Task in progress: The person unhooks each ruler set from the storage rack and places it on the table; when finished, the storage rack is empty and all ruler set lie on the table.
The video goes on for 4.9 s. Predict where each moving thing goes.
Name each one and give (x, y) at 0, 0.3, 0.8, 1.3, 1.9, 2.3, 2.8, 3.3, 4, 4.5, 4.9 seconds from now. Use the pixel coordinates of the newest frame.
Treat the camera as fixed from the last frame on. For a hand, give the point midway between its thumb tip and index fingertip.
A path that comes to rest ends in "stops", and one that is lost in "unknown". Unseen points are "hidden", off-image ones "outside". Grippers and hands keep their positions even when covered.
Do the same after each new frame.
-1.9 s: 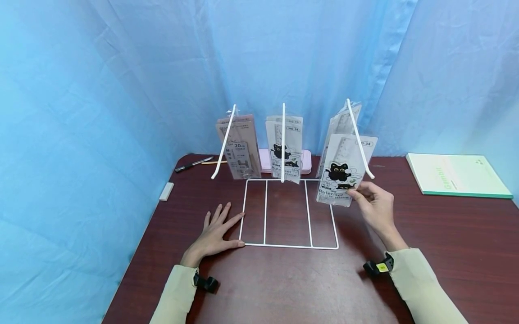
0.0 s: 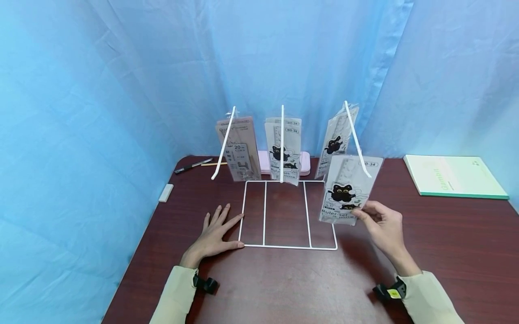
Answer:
black cat ruler set packet: (349, 190) (350, 193) (351, 199) (354, 205) (357, 212) (365, 219) (393, 215) (406, 204) (388, 203) (377, 211) (371, 217)
right hand: (357, 209) (358, 214) (359, 220) (360, 225) (363, 232) (369, 237) (393, 238) (406, 232) (401, 219) (394, 218) (389, 221)

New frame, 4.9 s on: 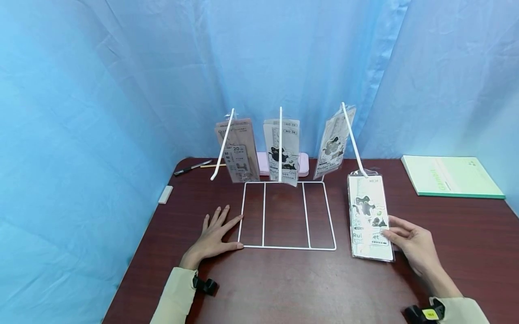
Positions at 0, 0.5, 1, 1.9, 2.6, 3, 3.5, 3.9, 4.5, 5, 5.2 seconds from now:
black cat ruler set packet: (370, 217) (362, 220) (361, 221) stops
right hand: (387, 221) (379, 224) (376, 224) (376, 227) (374, 208) (365, 188) (355, 167) (348, 156) (344, 152) (345, 153) (344, 156)

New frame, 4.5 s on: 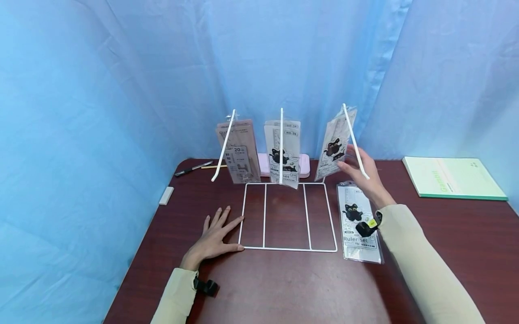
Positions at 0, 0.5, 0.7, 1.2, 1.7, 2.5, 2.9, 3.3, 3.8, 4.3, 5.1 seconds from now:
stacked black cat ruler set packets: (335, 146) (335, 146) (336, 147) (336, 148) (337, 150) (338, 155) (339, 158) (339, 160) (340, 163) (341, 167) (342, 175)
right hand: (345, 153) (346, 154) (345, 158) (346, 163) (347, 166) (347, 172) (350, 175) (351, 177) (350, 178) (353, 182) (352, 189)

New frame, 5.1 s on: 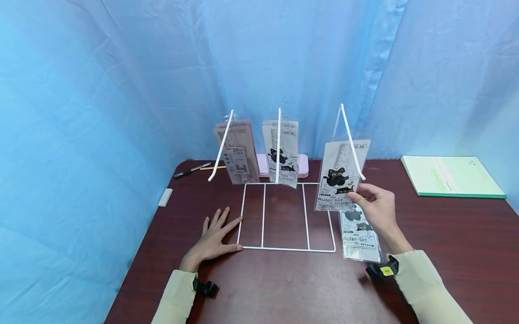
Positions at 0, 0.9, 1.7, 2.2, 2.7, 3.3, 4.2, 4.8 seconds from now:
stacked black cat ruler set packets: (341, 176) (342, 182) (345, 190) (346, 195) (348, 199) (350, 205) (356, 213) (376, 216)
right hand: (351, 189) (353, 197) (357, 205) (358, 211) (359, 215) (361, 221) (365, 232) (383, 233)

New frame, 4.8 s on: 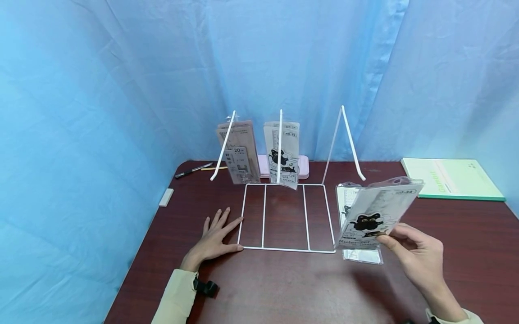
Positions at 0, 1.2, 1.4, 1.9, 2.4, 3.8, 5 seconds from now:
stacked black cat ruler set packets: (376, 217) (420, 196) (416, 198) (412, 209) (407, 217) (396, 226) (395, 226)
right hand: (382, 234) (429, 214) (432, 213) (431, 213) (425, 219) (417, 226) (422, 223)

